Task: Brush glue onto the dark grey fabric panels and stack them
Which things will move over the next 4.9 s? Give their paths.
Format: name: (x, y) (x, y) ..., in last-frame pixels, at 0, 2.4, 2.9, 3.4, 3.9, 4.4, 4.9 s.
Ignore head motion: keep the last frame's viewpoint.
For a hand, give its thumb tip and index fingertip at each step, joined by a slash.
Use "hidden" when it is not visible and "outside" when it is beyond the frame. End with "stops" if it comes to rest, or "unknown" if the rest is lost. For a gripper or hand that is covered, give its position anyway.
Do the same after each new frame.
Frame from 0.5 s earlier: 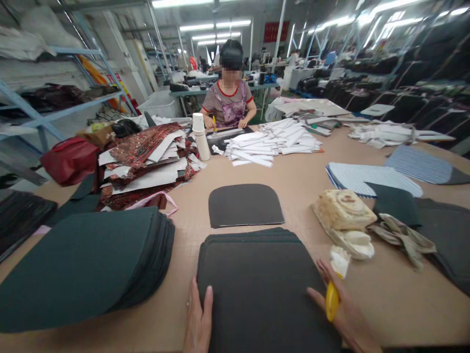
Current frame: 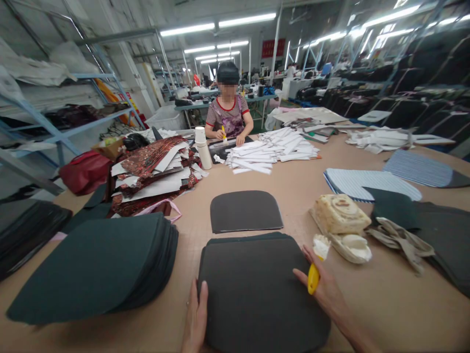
yellow-handled glue brush: (316, 266) (137, 248) (169, 256) (306, 253) (315, 253) (326, 269) (381, 250)
dark green fabric panel: (92, 265) (98, 248) (115, 256) (247, 272) (254, 270) (259, 282) (275, 260)
right hand: (296, 269)/(304, 246) (116, 269)/(122, 246) (146, 278)/(147, 251) (290, 262)/(293, 251) (298, 259)/(300, 250) (304, 270)/(308, 263) (364, 236)/(355, 235)

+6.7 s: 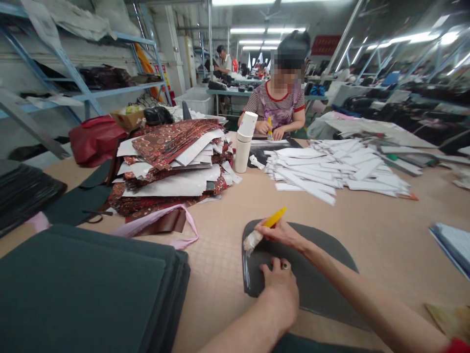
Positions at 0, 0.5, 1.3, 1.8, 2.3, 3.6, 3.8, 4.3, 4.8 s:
yellow-handled glue brush: (265, 228) (279, 208) (340, 215) (358, 225) (384, 246) (280, 258) (283, 278) (323, 288) outside
left hand: (293, 292)/(293, 273) (281, 288)/(288, 260) (270, 280)/(287, 257) (269, 278)/(287, 257) (275, 278)/(290, 254) (259, 223)/(257, 220) (263, 232)/(264, 233) (276, 256)/(273, 247) (271, 259)/(280, 247)
right hand: (257, 227)/(259, 232) (274, 205)/(275, 211) (335, 220)/(326, 217) (350, 226)/(340, 222) (371, 238)/(361, 237) (264, 260)/(260, 254) (269, 279)/(265, 277) (312, 290)/(310, 292) (446, 313)/(462, 332)

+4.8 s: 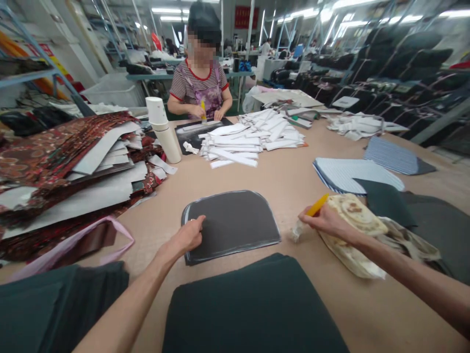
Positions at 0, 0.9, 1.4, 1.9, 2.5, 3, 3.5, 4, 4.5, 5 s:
yellow-handled glue brush: (308, 216) (268, 180) (232, 181) (207, 186) (264, 152) (357, 169) hidden hidden outside outside
dark grey fabric panel: (230, 225) (230, 225) (230, 225) (228, 227) (227, 219) (241, 177) hidden outside outside outside
left hand: (200, 234)/(210, 220) (233, 255)/(237, 237) (234, 255)/(234, 241) (235, 252)/(235, 244) (224, 244)/(230, 235) (148, 213)/(159, 210) unknown
right hand: (299, 217)/(307, 224) (257, 181)/(256, 181) (225, 185)/(225, 185) (198, 192)/(198, 192) (243, 150)/(242, 147) (312, 197)/(319, 158) unknown

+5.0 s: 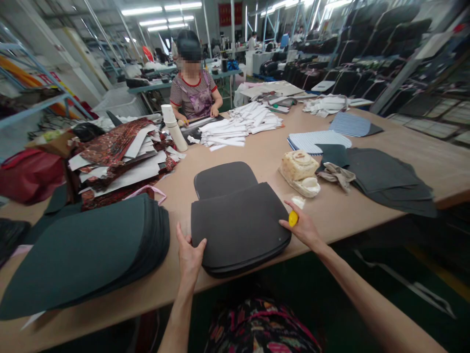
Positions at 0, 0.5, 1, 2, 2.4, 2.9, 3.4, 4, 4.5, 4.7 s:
yellow-handled glue brush: (295, 213) (293, 213) (290, 211) (294, 210) (294, 213) (289, 217) (289, 217) (295, 217) (307, 220) (294, 215)
left hand: (205, 237)/(179, 223) (207, 237)/(181, 223) (208, 237)/(185, 221) (209, 235)/(185, 220) (209, 238)/(186, 221) (208, 242)/(185, 223) (207, 244)/(186, 224) (200, 242)/(208, 235) stops
right hand: (281, 218)/(284, 201) (280, 222)/(283, 203) (281, 222)/(280, 203) (284, 222)/(281, 202) (283, 223)/(282, 204) (283, 225)/(277, 214) (282, 225)/(277, 214) (284, 221)/(281, 213) (295, 221)/(291, 213) (284, 215)/(278, 209)

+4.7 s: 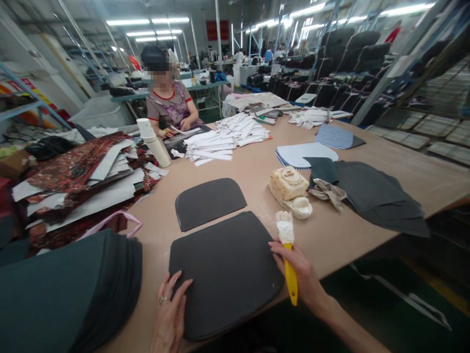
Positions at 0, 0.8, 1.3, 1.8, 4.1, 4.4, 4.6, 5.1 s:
yellow-handled glue brush: (289, 257) (275, 256) (262, 240) (263, 246) hidden hidden (273, 242) (267, 246)
left hand: (179, 296)/(190, 282) (233, 255)/(236, 236) (242, 254)/(238, 238) (208, 264)/(198, 246) (172, 278)/(177, 267) stops
right hand: (277, 257)/(270, 249) (266, 259)/(259, 255) (254, 246)/(248, 240) (254, 255)/(250, 246) unknown

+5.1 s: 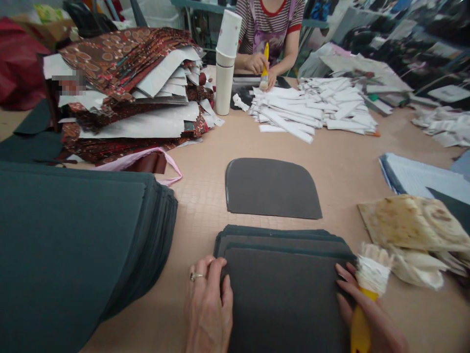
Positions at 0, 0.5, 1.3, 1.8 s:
yellow-handled glue brush: (366, 304) (352, 298) (349, 293) (387, 287)
left hand: (219, 276)/(226, 262) (234, 274)/(258, 251) (231, 268)/(267, 255) (215, 277)/(253, 251)
right hand: (335, 296)/(334, 279) (323, 294)/(316, 281) (346, 291)/(333, 280) (369, 285)/(359, 270)

